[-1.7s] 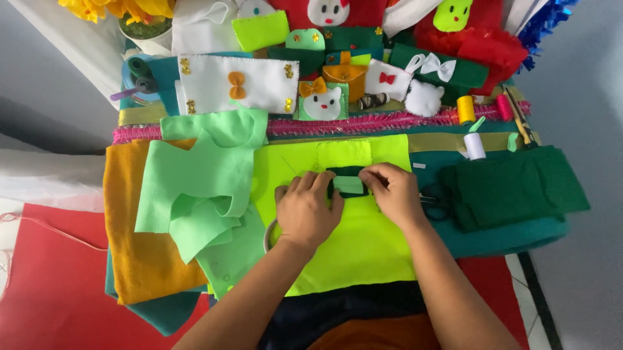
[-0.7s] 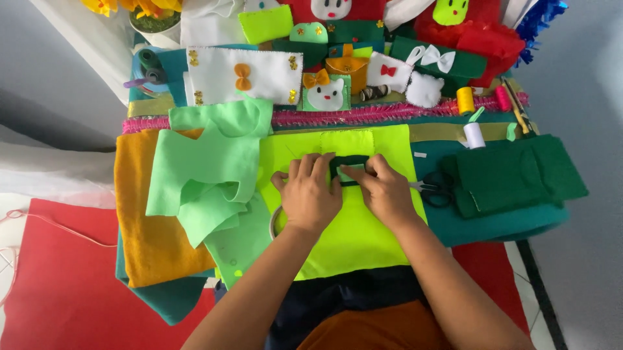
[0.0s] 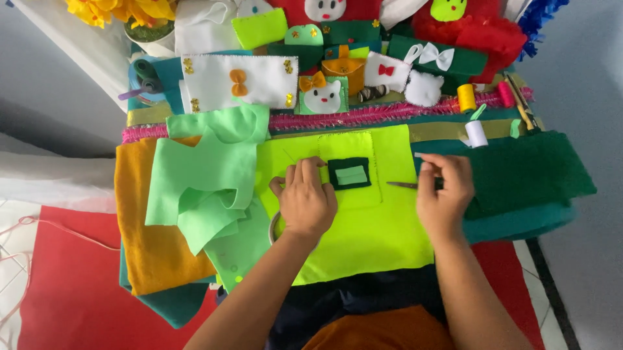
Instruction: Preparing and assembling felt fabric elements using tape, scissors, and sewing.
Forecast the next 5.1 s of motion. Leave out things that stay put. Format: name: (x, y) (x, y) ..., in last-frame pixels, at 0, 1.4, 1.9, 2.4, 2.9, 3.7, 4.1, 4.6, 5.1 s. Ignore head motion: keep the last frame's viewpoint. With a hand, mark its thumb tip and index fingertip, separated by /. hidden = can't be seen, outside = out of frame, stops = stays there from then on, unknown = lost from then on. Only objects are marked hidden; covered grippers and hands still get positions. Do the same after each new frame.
black-handled scissors: (417, 186) (376, 228) (373, 224) (370, 223) stops
roll of white tape: (275, 227) (320, 233) (320, 233) (319, 232) stops
left hand: (320, 188)/(320, 167) (327, 252)/(311, 211) (325, 253)/(316, 198) (324, 250)/(319, 198) (323, 250)/(320, 195) (321, 250)/(324, 196) (321, 250)/(326, 195) (321, 249)/(326, 193) (322, 250)/(320, 189)
right hand: (430, 162)/(421, 158) (378, 255)/(382, 214) (376, 251)/(376, 218) (373, 251)/(370, 221) (371, 249)/(368, 224) (371, 249)/(371, 233) (369, 247)/(370, 232) (370, 246)/(373, 232) (373, 247)/(375, 230)

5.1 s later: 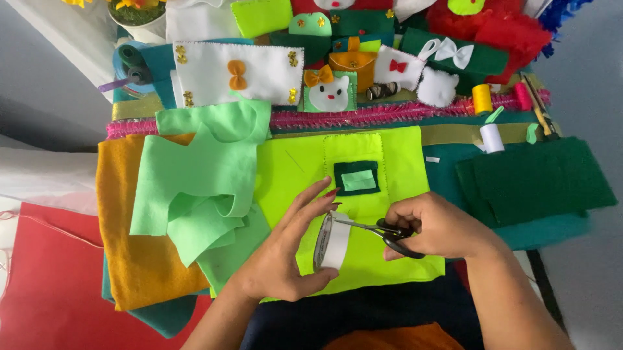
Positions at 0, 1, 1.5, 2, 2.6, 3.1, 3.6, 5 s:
black-handled scissors: (382, 230) (399, 217) (387, 231) (396, 241) (387, 246) stops
roll of white tape: (332, 243) (310, 248) (286, 218) stops
small white strip of tape: hidden (364, 205) (348, 222) (347, 209) (366, 194) (364, 182) (365, 179) hidden
left hand: (334, 267)/(336, 201) (324, 276)/(318, 196) (340, 224)/(343, 225) (322, 218)/(344, 210) (341, 200)/(360, 195) (341, 188)/(358, 184) (342, 181)/(347, 143) (337, 181)/(343, 155)
right hand: (386, 260)/(388, 242) (404, 234)/(397, 206) (400, 239)/(390, 209) (411, 251)/(396, 225) (375, 199)/(375, 197) (371, 179)/(370, 183) (372, 176)/(370, 182) (361, 175)/(366, 179)

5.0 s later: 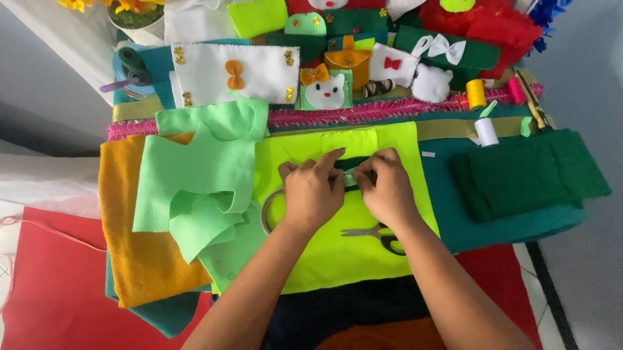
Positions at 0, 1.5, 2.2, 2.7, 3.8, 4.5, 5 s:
small mint green felt rectangle: (351, 178) (358, 171) stops
left hand: (333, 177)/(339, 152) (341, 177)/(349, 148) (344, 172)/(357, 150) (344, 169)/(359, 140) (341, 171)/(352, 136) stops
right hand: (357, 171)/(362, 175) (362, 180)/(357, 177) (361, 178)/(365, 177) (355, 178)/(362, 180) (362, 182)/(357, 176) stops

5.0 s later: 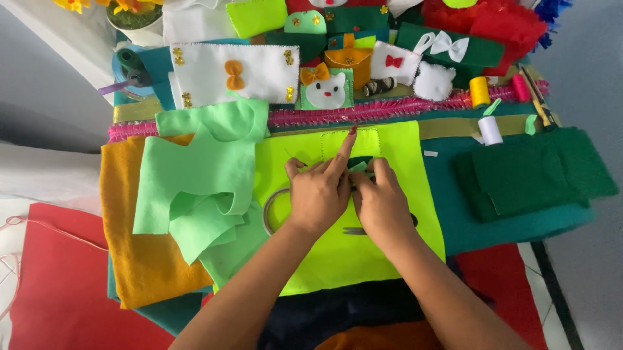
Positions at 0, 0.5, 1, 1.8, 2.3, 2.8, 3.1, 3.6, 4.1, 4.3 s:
small mint green felt rectangle: (359, 169) (358, 173) (361, 169) (356, 164) (360, 165) (394, 184) (397, 191) (401, 202) (393, 206) (394, 206)
left hand: (340, 173)/(351, 136) (341, 173)/(342, 132) (341, 176)/(333, 132) (339, 173)/(321, 127) (344, 178)/(320, 130) (389, 206)/(350, 156) (383, 207)/(354, 158) (387, 223)/(368, 161) (376, 222)/(379, 163) (376, 224)/(379, 157)
right hand: (360, 185)/(354, 178) (372, 183)/(368, 171) (361, 185)/(364, 177) (353, 176)/(352, 177) (359, 177)/(358, 180) (398, 204)/(398, 202) (398, 210)/(400, 211) (405, 225)/(409, 223) (406, 229)/(405, 225) (405, 224)/(406, 230)

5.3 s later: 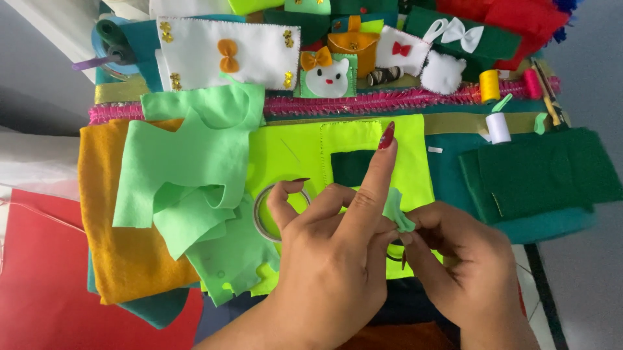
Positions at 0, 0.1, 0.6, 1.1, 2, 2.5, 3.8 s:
small mint green felt rectangle: (397, 211) (397, 212) (400, 209) (397, 209) (399, 209) (404, 212) (415, 210)
left hand: (371, 228)/(387, 149) (376, 223)/(386, 147) (381, 228)/(365, 139) (386, 230)/(378, 145) (392, 229)/(375, 141) (398, 233)/(362, 135) (400, 226)/(343, 130)
right hand: (408, 232)/(407, 240) (404, 231)/(403, 237) (408, 230)/(407, 230) (409, 230)/(404, 232) (410, 230)/(406, 232) (414, 233)/(409, 229) (420, 224)/(420, 232)

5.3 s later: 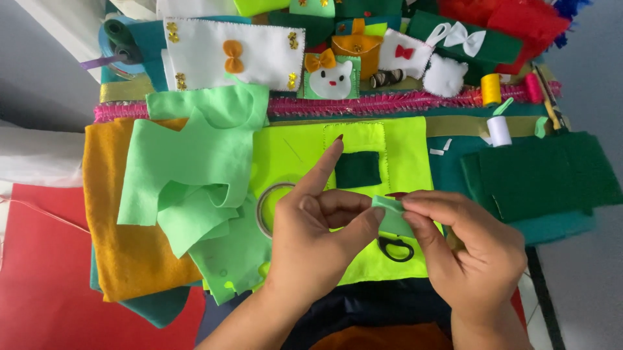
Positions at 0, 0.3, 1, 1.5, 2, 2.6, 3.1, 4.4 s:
small mint green felt rectangle: (392, 216) (388, 218) (387, 212) (397, 220) (387, 216) (375, 162) (358, 173) (360, 175)
left hand: (380, 213)/(338, 145) (378, 213)/(343, 149) (369, 207)/(333, 149) (380, 220)/(334, 145) (368, 213)/(312, 146) (315, 163)/(281, 122) (359, 208)/(354, 178) (366, 212)/(356, 184)
right hand: (408, 213)/(408, 202) (403, 222)/(389, 206) (412, 220)/(375, 210) (388, 218)/(411, 230) (396, 222)/(398, 218) (390, 162)/(388, 153) (367, 168)/(365, 164) (377, 158)/(366, 158)

